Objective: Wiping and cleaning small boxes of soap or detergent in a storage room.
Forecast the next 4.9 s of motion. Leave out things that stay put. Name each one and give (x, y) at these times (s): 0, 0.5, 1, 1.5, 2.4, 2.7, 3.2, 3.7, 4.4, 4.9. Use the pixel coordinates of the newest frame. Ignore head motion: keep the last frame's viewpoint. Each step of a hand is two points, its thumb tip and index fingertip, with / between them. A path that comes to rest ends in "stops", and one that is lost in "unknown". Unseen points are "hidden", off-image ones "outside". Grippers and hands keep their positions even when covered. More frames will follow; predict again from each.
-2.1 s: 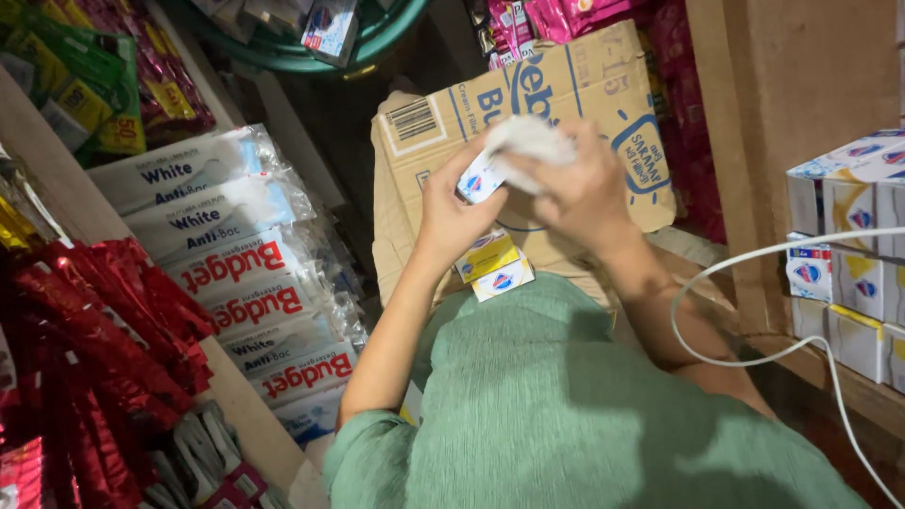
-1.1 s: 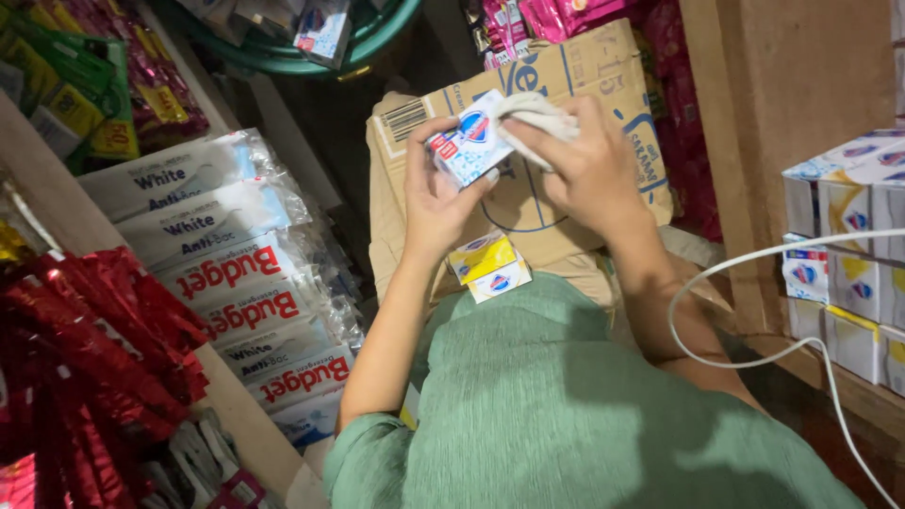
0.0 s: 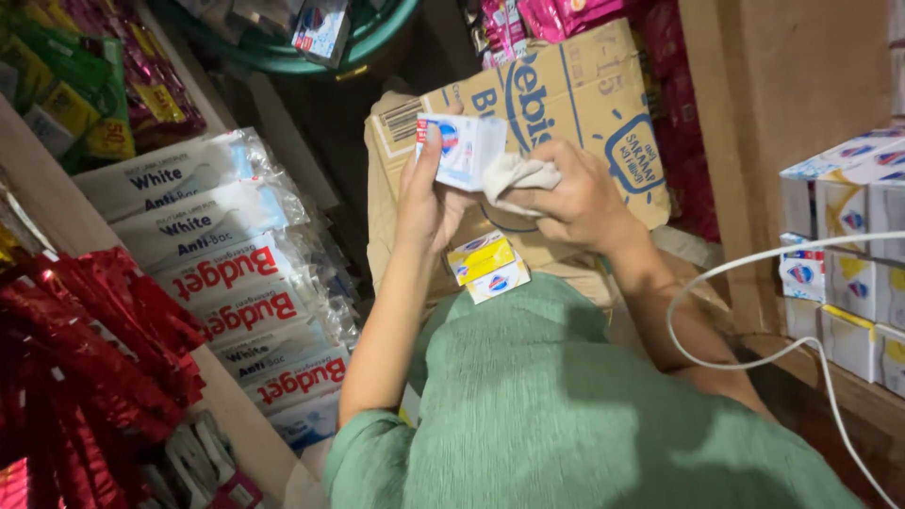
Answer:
white wiping cloth: (518, 178) (546, 135) (517, 179) (535, 179) (600, 164) (593, 162) (586, 161) (564, 156) (541, 156) (551, 162)
blue and white soap box: (461, 151) (466, 137) (487, 150) (472, 143) outside outside outside outside hidden hidden
yellow and white soap box: (481, 257) (481, 257) (481, 257) (481, 257) hidden hidden hidden hidden (481, 249) (476, 227)
left hand: (423, 133)/(451, 108) (483, 169)/(437, 131) (476, 179)/(476, 139) (467, 147)/(445, 116) outside outside outside outside (455, 256)/(462, 218) (448, 248)/(457, 205)
right hand: (544, 208)/(515, 188) (549, 172)/(531, 136) (526, 206)/(488, 181) (544, 208)/(523, 156) (598, 183)/(598, 130) (590, 193)/(584, 136) (576, 194)/(576, 141) (568, 185)/(567, 133) (550, 168)/(539, 117) (557, 176)/(544, 123)

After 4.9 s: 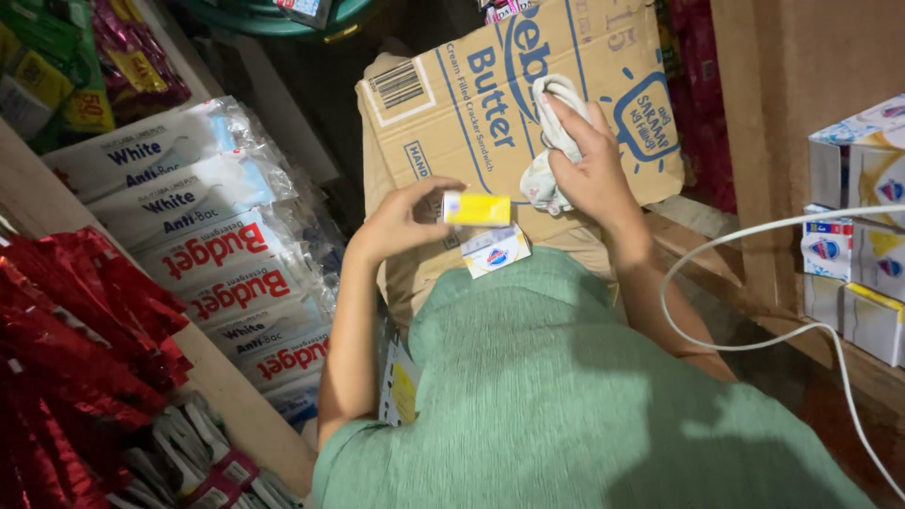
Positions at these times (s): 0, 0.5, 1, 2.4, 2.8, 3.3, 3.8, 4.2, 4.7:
white wiping cloth: (554, 139) (530, 114) (486, 154) (470, 162) (522, 105) (498, 112) (491, 125) (489, 147) (526, 110)
yellow and white soap box: (477, 209) (471, 133) (471, 117) (477, 121) (455, 129) (463, 123) (458, 126) (470, 119) (466, 139)
left hand: (448, 232)/(457, 186) (451, 148)/(447, 99) (403, 119)/(445, 106) (478, 168)/(465, 105) (439, 153)/(446, 105) (471, 157)/(435, 91) (480, 163)/(439, 101) (465, 166)/(430, 88) (466, 153)/(442, 113)
right hand: (560, 153)/(546, 97) (527, 162)/(503, 124) (505, 180)/(466, 158) (498, 192)/(450, 172) (533, 141)/(500, 92) (497, 154)/(455, 131) (517, 149)/(468, 111) (506, 169)/(462, 149) (531, 159)/(502, 114)

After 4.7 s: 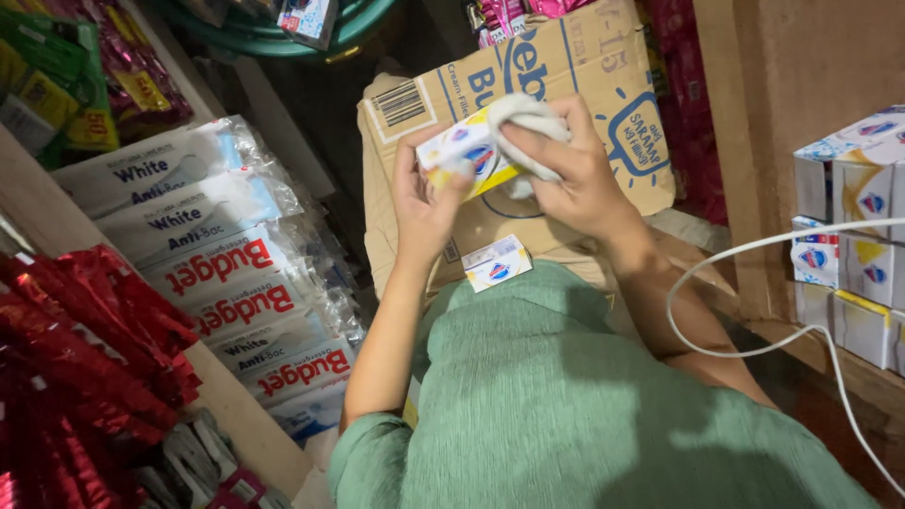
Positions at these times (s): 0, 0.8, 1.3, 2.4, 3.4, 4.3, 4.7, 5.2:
white wiping cloth: (526, 127) (507, 145) (519, 139) (579, 144) (576, 128) (551, 173) (516, 162) (495, 145)
yellow and white soap box: (468, 156) (471, 159) (478, 160) outside (865, 94) stops
yellow and white soap box: (496, 264) (496, 264) (496, 264) (496, 264) (496, 264) (476, 168) (490, 158) (479, 179)
left hand: (468, 169)/(443, 130) (478, 181)/(430, 106) (474, 188)/(463, 142) (818, 162)/(894, 41) (565, 221)/(584, 177) (475, 167)/(462, 131) (457, 134)/(478, 107) (461, 143)/(483, 116)
right hand: (531, 174)/(503, 131) (524, 181)/(488, 156) (520, 177)/(490, 156) (582, 171)/(565, 135) (573, 160)/(551, 122) (562, 174)/(544, 126) (524, 186)/(484, 176) (514, 178)/(474, 157)

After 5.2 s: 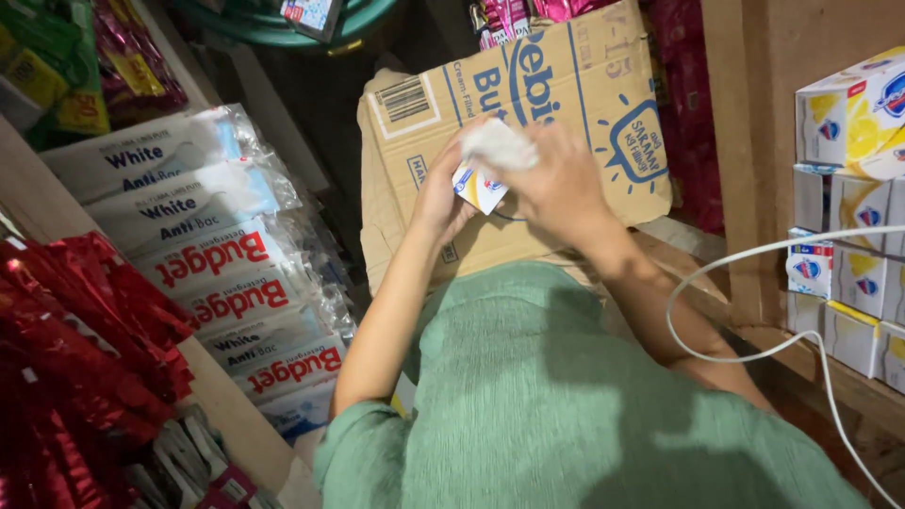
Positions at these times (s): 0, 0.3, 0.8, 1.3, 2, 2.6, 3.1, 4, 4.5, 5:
white wiping cloth: (498, 146) (536, 122) (527, 133) (501, 175) (499, 168) (519, 185) (509, 170) (517, 174) (566, 240) (558, 231)
yellow and white soap box: (481, 178) (485, 157) (489, 165) (488, 159) (476, 158) (482, 162) (489, 159) (488, 171) (597, 157) outside
left hand: (463, 142)/(487, 116) (494, 186)/(467, 118) (486, 188)/(486, 137) (493, 187)/(486, 137) (488, 188)/(445, 118) (491, 192)/(457, 144) (480, 189)/(471, 157) (485, 185)/(488, 146) (567, 202)/(593, 160) (804, 139)/outside
right hand: (515, 179)/(476, 157) (543, 158)/(511, 123) (533, 174)/(497, 147) (513, 200)/(480, 174) (512, 196)/(473, 167) (525, 193)/(506, 146) (516, 196)/(487, 165) (529, 190)/(500, 157) (589, 179)/(570, 144) (573, 185)/(567, 165)

